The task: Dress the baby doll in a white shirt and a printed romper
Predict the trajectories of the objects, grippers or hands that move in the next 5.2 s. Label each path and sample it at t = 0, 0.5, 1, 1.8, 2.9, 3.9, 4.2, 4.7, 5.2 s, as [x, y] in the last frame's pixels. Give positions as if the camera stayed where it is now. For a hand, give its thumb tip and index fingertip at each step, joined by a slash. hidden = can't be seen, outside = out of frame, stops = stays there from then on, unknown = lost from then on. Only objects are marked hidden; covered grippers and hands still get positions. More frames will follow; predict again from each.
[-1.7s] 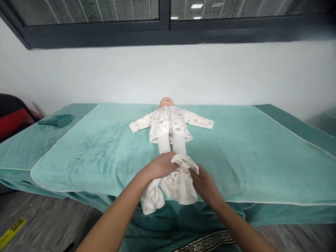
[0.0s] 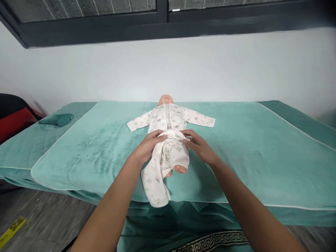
printed baby pants: [166, 158] [163, 155] [163, 155] [163, 159] [160, 160] [169, 177] [170, 174] [167, 164] [167, 158]
left hand: [171, 136]/[170, 135] [169, 136]/[170, 136] [166, 128]/[166, 129] [161, 135]/[161, 135] unknown
right hand: [181, 141]/[178, 137] [170, 133]/[168, 132] [167, 141]/[162, 140] [166, 146]/[159, 141] [160, 157]/[155, 152] [165, 159]/[167, 158] [164, 162]/[167, 158] [165, 156]/[167, 155] [165, 146]/[167, 144]

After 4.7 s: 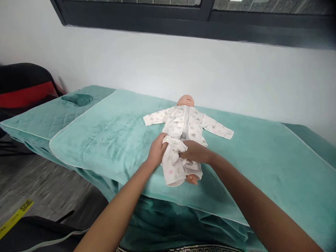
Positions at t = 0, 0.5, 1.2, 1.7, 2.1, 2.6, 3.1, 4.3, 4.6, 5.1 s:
printed baby pants: [178, 165] [179, 159] [180, 158] [179, 157] [179, 159] [179, 158] [180, 159] [179, 155] stops
left hand: [167, 142]/[170, 138] [168, 138]/[170, 134] [162, 123]/[162, 126] [167, 137]/[168, 137] [169, 144]/[169, 140] [168, 142]/[168, 142] [171, 145]/[173, 142] [173, 130]/[172, 133] [173, 139]/[172, 135] [173, 137]/[168, 137]
right hand: [180, 156]/[182, 156] [181, 147]/[183, 145] [200, 129]/[201, 132] [203, 151]/[201, 152] [198, 155]/[196, 152] [195, 150]/[199, 150] [197, 148]/[198, 144] [197, 138]/[195, 130] [197, 136]/[200, 124] [196, 138]/[199, 123]

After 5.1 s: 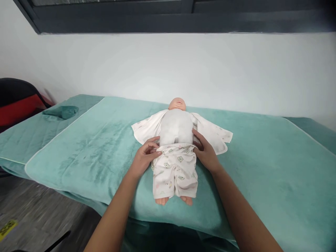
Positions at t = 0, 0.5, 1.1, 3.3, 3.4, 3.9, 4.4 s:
printed baby pants: [175, 171] [175, 170] [175, 160] [178, 160] [177, 160] [177, 159] [175, 163]
left hand: [162, 153]/[158, 151] [163, 150]/[157, 152] [163, 124]/[160, 127] [167, 136]/[167, 128] [167, 134]/[166, 129] [164, 129]/[162, 126] [164, 126]/[162, 128]
right hand: [191, 148]/[193, 130] [190, 148]/[191, 132] [191, 128]/[191, 127] [189, 128]/[183, 128] [186, 129]/[181, 129] [189, 131]/[186, 127] [188, 128]/[189, 127]

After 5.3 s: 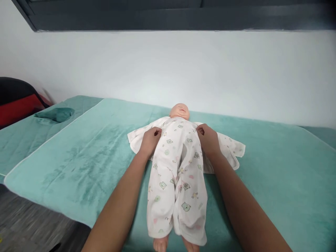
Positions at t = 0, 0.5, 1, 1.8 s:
left hand: [161, 134]/[163, 134] [166, 146]/[168, 144] [170, 145]/[172, 143] [169, 142]/[169, 137]
right hand: [197, 132]/[196, 133] [197, 146]/[192, 143] [195, 144]/[190, 139] [193, 144]/[191, 146]

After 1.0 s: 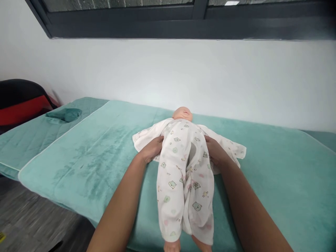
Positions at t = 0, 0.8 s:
right hand: [198, 145]/[193, 140] [196, 144]/[194, 146]

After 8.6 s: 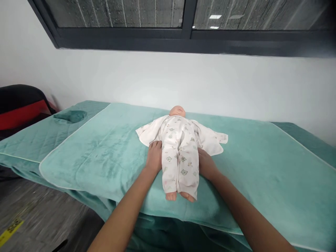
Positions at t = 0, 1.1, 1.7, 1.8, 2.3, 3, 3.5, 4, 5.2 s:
printed baby pants: [180, 155] [178, 158] [177, 160] [176, 159] [176, 165] [182, 157] stops
left hand: [166, 151]/[167, 149] [160, 199]/[167, 186] [176, 209]/[181, 199] [184, 204]/[187, 194] [173, 210]/[180, 212] [163, 157]/[166, 143] [169, 152]/[171, 139] [149, 136]/[143, 133] [167, 119]/[169, 116]
right hand: [190, 160]/[186, 156] [173, 203]/[170, 207] [194, 203]/[193, 197] [194, 202]/[192, 200] [200, 216]/[198, 219] [199, 163]/[194, 164] [214, 144]/[218, 142] unknown

